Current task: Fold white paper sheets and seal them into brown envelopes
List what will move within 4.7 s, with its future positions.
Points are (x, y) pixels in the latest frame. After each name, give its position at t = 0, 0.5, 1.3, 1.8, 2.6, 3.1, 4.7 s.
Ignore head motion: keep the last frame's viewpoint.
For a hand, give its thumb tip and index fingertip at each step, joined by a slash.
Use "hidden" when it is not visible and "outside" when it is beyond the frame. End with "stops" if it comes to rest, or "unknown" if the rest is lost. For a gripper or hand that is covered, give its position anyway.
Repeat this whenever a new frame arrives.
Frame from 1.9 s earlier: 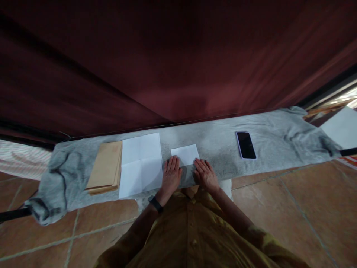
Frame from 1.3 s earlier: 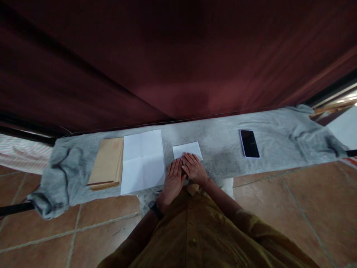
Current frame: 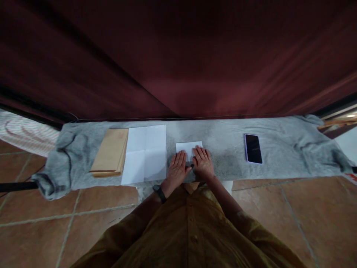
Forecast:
brown envelope: (110, 150) (110, 150) (110, 150) (110, 150) (110, 150) (110, 150) (84, 143)
left hand: (189, 168)/(186, 155) (193, 172)/(192, 158) (192, 179)/(187, 161) (187, 180)/(180, 162) (186, 164)/(186, 154) (185, 157)/(184, 147) (71, 163)/(67, 167)
right hand: (194, 158)/(193, 149) (194, 159)/(193, 150) (194, 170)/(192, 159) (199, 172)/(196, 160) (192, 169)/(189, 159) (189, 157)/(187, 148) (191, 158)/(190, 149)

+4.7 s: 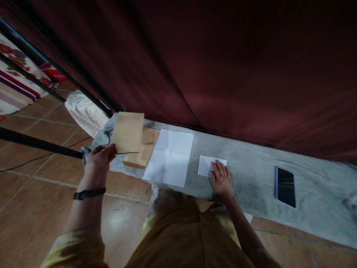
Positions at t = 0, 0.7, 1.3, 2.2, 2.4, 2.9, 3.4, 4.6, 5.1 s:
brown envelope: (128, 132) (165, 147) stops
left hand: (116, 147)/(113, 149) (170, 162)/(163, 163) (200, 185)/(201, 175) (206, 190)/(207, 176) (208, 189)/(209, 176) (207, 188)/(207, 175) (206, 172)/(206, 163) (198, 174)/(203, 164) (205, 182)/(205, 170)
right hand: (212, 173)/(213, 164) (213, 173)/(213, 163) (208, 179)/(206, 168) (214, 188)/(212, 177) (213, 187)/(211, 176) (217, 187)/(215, 176) (218, 176)/(216, 166) (222, 177)/(220, 167) (223, 177)/(221, 167)

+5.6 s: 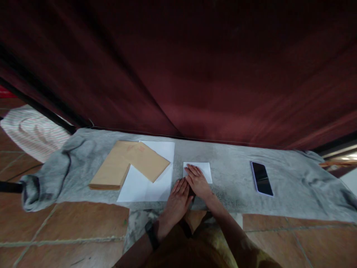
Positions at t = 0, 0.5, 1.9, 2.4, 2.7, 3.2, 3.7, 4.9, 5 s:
brown envelope: (147, 162) (148, 162) (157, 177) (157, 177) (156, 177) (154, 177) (154, 175) stops
left hand: (189, 195)/(190, 181) (146, 178)/(153, 165) (159, 193)/(166, 163) (158, 193)/(166, 166) (157, 193)/(163, 164) (158, 190)/(164, 165) stops
right hand: (187, 177)/(184, 170) (176, 172)/(173, 172) (171, 180)/(170, 180) (172, 180)/(171, 178) (177, 179)/(176, 176) (175, 176)/(169, 174) (175, 172)/(172, 172) (188, 180)/(191, 168) (189, 180)/(192, 169)

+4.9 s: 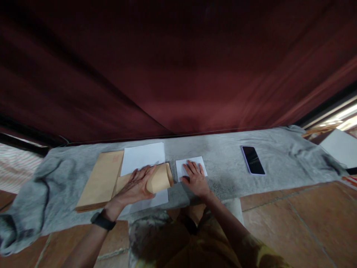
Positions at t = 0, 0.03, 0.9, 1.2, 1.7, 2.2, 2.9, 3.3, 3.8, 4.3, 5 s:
small folded white paper: (190, 168) (190, 168) (190, 169) (192, 168) (184, 174) (183, 173) (181, 171) (181, 173) (178, 177) (178, 174) (180, 174)
brown envelope: (148, 181) (148, 181) (147, 181) (147, 182) (146, 182) (146, 182) (147, 180) (151, 181) (153, 181) (155, 181) (157, 180)
left hand: (151, 195)/(155, 167) (151, 195)/(155, 167) (151, 195)/(155, 167) (151, 195)/(155, 167) (153, 197)/(156, 166) (153, 196)/(156, 166) (153, 195)/(154, 165) (156, 195)/(158, 165) (157, 196)/(161, 166) (158, 195)/(164, 166) (160, 195)/(166, 166)
right hand: (183, 179)/(184, 166) (184, 178)/(185, 166) (199, 168)/(201, 164) (202, 167)/(202, 167) (194, 172)/(191, 172) (193, 170)/(191, 174) (190, 170)/(186, 173) (185, 174)/(182, 176) (180, 178)/(178, 183) (178, 184)/(175, 186) (180, 185)/(178, 183)

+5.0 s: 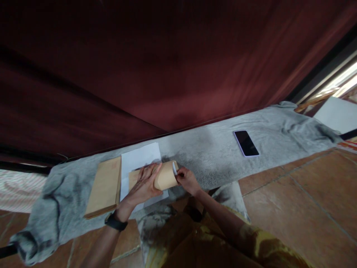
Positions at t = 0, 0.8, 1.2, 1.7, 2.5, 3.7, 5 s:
brown envelope: (155, 178) (159, 174) (176, 150) (178, 153) (177, 154) (177, 155) (179, 150)
left hand: (160, 191)/(161, 164) (163, 188)/(166, 162) (172, 170)/(164, 156) (187, 171)/(182, 168) (183, 171)/(178, 167) (176, 166)/(176, 168) (178, 170)/(178, 170)
right hand: (178, 179)/(176, 178) (178, 177)/(179, 177) (188, 167)/(189, 164) unknown

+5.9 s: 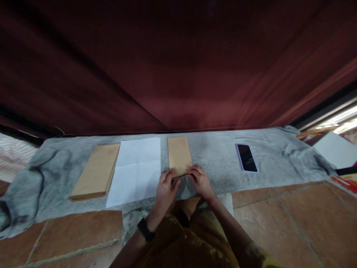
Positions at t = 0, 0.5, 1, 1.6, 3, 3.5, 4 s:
left hand: (177, 180)/(176, 174) (173, 174)/(175, 173) (181, 186)/(185, 175) (182, 189)/(180, 176) (176, 174)/(172, 168) unknown
right hand: (190, 176)/(187, 175) (189, 173)/(187, 173) (186, 179)/(182, 171) (188, 185)/(185, 173) (184, 186)/(183, 174) (184, 186)/(184, 174) (189, 177)/(185, 167)

